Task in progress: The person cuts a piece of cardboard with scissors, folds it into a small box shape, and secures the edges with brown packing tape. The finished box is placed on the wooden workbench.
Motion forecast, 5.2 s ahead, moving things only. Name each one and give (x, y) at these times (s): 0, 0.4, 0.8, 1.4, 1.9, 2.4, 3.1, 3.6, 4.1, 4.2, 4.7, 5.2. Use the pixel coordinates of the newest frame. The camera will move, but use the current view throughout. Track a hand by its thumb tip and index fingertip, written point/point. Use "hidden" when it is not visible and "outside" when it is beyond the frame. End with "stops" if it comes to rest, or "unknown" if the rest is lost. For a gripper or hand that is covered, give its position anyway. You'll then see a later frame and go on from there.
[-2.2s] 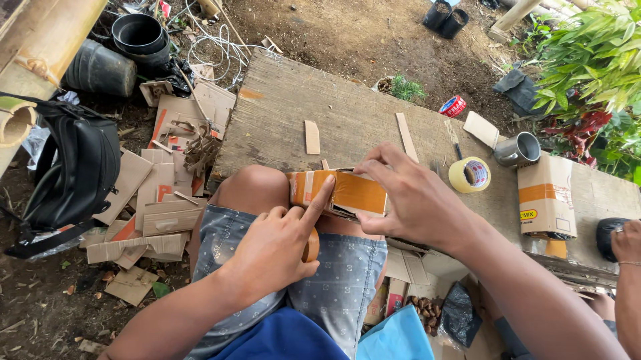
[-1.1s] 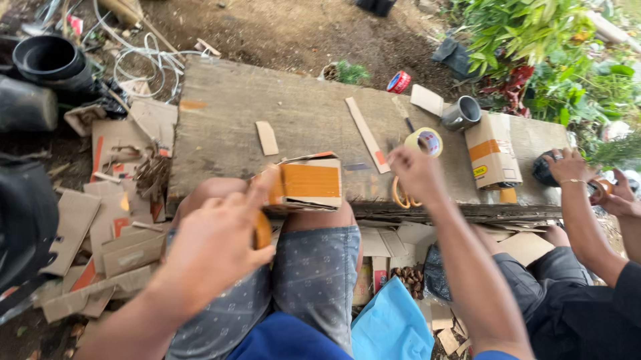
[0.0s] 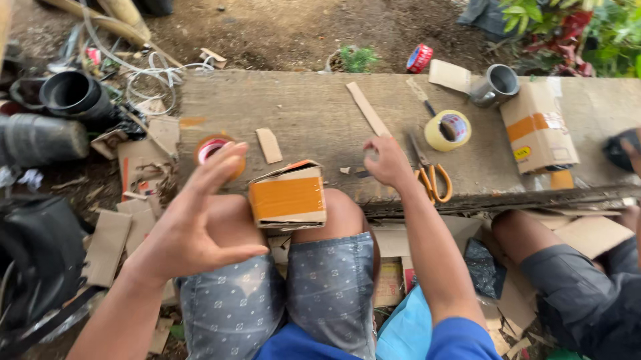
small taped cardboard box: (287, 197) (275, 204) (283, 204) (275, 190) (281, 192) (284, 178) (289, 188) (302, 202) (300, 225) (301, 225) (268, 219) (264, 226)
small dark cutter blade: (364, 173) (364, 181) (362, 189) (256, 228) (299, 278) (307, 216) (299, 212) hidden hidden hidden (367, 183) (349, 180)
left hand: (255, 251)/(235, 163) (273, 238)/(284, 160) (277, 222)/(306, 157) (268, 204)/(299, 143) (272, 225)/(298, 145) (307, 208)/(286, 131) (302, 219)/(298, 163) (300, 238)/(301, 177) (304, 257)/(309, 179) (303, 255)/(310, 181) (270, 253)/(275, 167) (279, 259)/(263, 170)
right hand: (368, 161)/(370, 149) (374, 186)/(376, 177) (372, 189)/(377, 181) (295, 224)/(296, 227) (325, 239)/(327, 233) (328, 211)/(308, 201) (321, 211)/(313, 205) (327, 232)/(335, 220) (324, 245)/(334, 230) (326, 246)/(336, 232) (368, 182)/(371, 176) (270, 268)/(286, 164)

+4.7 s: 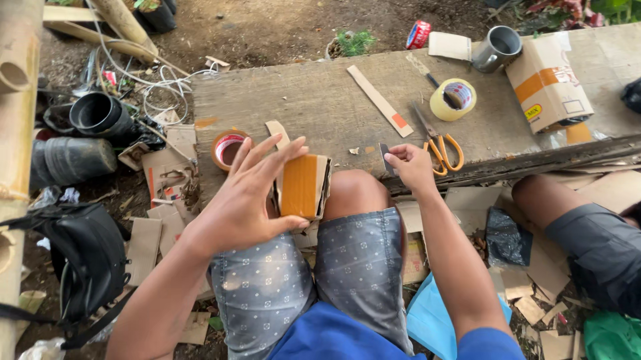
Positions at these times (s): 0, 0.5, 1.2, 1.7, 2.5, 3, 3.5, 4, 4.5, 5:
small taped cardboard box: (301, 186) (317, 187) (351, 214) (305, 188) (302, 153) (293, 157) (318, 164) (296, 155) (305, 158) (300, 162)
brown packing tape roll: (231, 150) (231, 150) (231, 150) (287, 101) (366, 166) (386, 186) (389, 199) (375, 205) (361, 192) (362, 186)
small dark cutter blade: (387, 159) (376, 150) stops
left hand: (303, 226)/(299, 140) (312, 233)/(288, 146) (312, 278)/(245, 192) (297, 226)/(219, 171) (324, 208)/(264, 120) (306, 199)/(253, 109) (311, 196)/(308, 104) (284, 182)/(266, 86) (324, 183)/(273, 117) (298, 166)/(273, 123)
right hand: (387, 158)/(390, 153) (305, 240)/(308, 139) (289, 114)/(292, 130) (305, 104)/(318, 103) (395, 166)/(349, 156) (398, 211)/(412, 182) (403, 222)/(417, 193) (383, 229)/(400, 205) (359, 212)/(378, 189) (354, 217)/(375, 193)

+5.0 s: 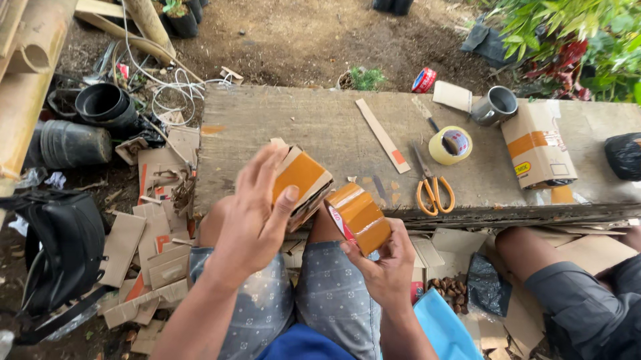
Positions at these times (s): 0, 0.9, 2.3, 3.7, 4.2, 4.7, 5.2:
small taped cardboard box: (298, 185) (302, 187) (302, 187) (302, 187) (292, 192) (301, 204) (309, 191)
brown packing tape roll: (358, 218) (350, 265) (345, 232) (337, 224) (339, 216) (359, 225) (356, 227)
left hand: (301, 190)/(285, 147) (300, 209)/(300, 208) (252, 135)/(255, 144) (252, 134)/(255, 141) (272, 157)/(266, 146) (311, 245)/(326, 172) (316, 234)/(313, 130)
right hand: (345, 246)/(368, 226) (331, 293)/(357, 267) (359, 222)/(356, 222) (364, 206)/(357, 204) (366, 199)/(358, 190) (399, 230)/(373, 217) (380, 222)/(373, 230)

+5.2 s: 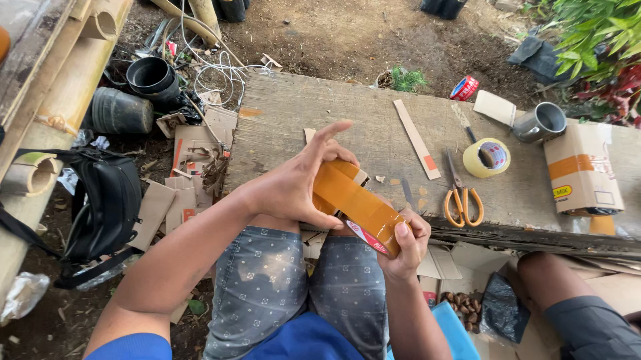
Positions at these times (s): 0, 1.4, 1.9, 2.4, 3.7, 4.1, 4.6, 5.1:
small taped cardboard box: (335, 186) (329, 160) (325, 157) (330, 153) (318, 155) (314, 151) (315, 154) (336, 204)
brown packing tape roll: (379, 229) (351, 218) (345, 213) (355, 211) (339, 217) (342, 209) (312, 223) (320, 248)
left hand: (338, 230)/(349, 125) (332, 192)/(334, 145) (326, 175)/(333, 133) (331, 179)/(338, 142) (320, 200)/(338, 165) (313, 191)/(340, 165) (320, 192)/(300, 118) (335, 227)/(332, 183)
right hand: (404, 228)/(395, 235) (372, 220)/(359, 210) (362, 211)/(350, 214) (371, 207)/(360, 209) (348, 204)/(341, 204) (364, 179)/(378, 152) (322, 188)/(334, 117) (337, 237)/(343, 172)

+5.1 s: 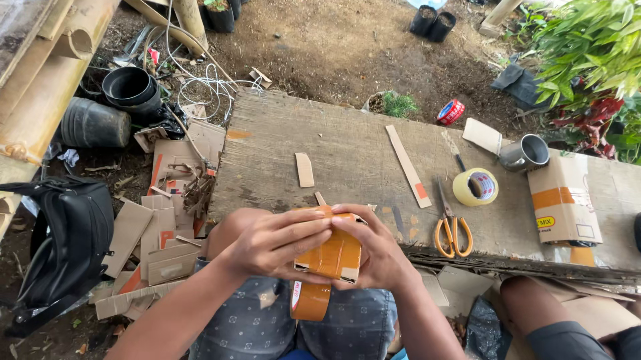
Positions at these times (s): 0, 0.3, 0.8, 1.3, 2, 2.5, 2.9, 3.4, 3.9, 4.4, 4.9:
small taped cardboard box: (329, 248) (326, 238) (328, 193) (321, 199) (310, 213) (321, 201) stops
brown packing tape roll: (311, 298) (311, 293) (313, 260) (314, 269) (308, 291) (322, 274) stops
small dark cutter blade: (399, 220) (399, 220) (399, 220) hidden hidden hidden (390, 207) (383, 246) (391, 232) (398, 220) (401, 218)
left hand: (328, 274)/(326, 230) (323, 270)/(320, 209) (309, 237)/(295, 200) (312, 299)/(314, 242) (316, 311)/(313, 259) (326, 294)/(327, 246) (323, 299)/(325, 249) (327, 302)/(327, 246) (326, 306)/(327, 252) (324, 306)/(328, 250) (325, 305)/(333, 248)
right hand: (328, 282)/(337, 215) (328, 267)/(335, 208) (327, 224)/(359, 147) (312, 220)/(352, 161) (307, 230)/(335, 165) (398, 184)/(405, 165) (394, 214)/(401, 209) (393, 247)/(391, 244) (371, 243)/(361, 234) (400, 224)/(399, 216) (327, 235)/(356, 170)

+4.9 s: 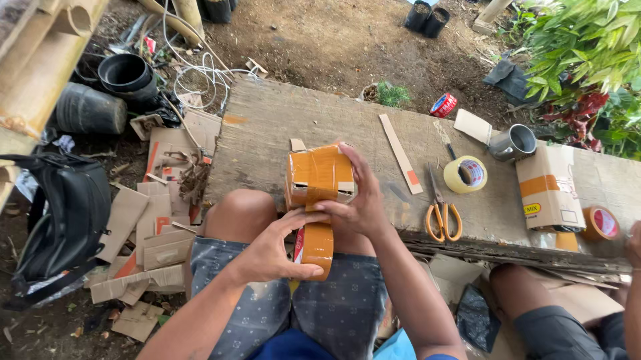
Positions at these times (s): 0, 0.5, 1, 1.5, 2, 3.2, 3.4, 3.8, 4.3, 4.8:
brown packing tape roll: (314, 249) (321, 303) (302, 317) (301, 299) (297, 310) (286, 294) (289, 292) (294, 295) stops
left hand: (318, 274)/(327, 221) (311, 336)/(348, 283) (278, 350)/(326, 282) (287, 333)/(326, 284) (287, 336)/(322, 273) (281, 313)/(299, 243) (287, 316)/(303, 244) (290, 317)/(306, 247) (279, 321)/(309, 248) (282, 330)/(311, 253)
right hand: (321, 209)/(351, 146) (304, 206)/(341, 144) (347, 219)/(383, 104) (283, 223)/(305, 130) (313, 225)/(307, 132) (316, 209)/(334, 150) (319, 217)/(334, 152) (322, 214)/(342, 143) (336, 200)/(331, 124) (334, 198)/(324, 132)

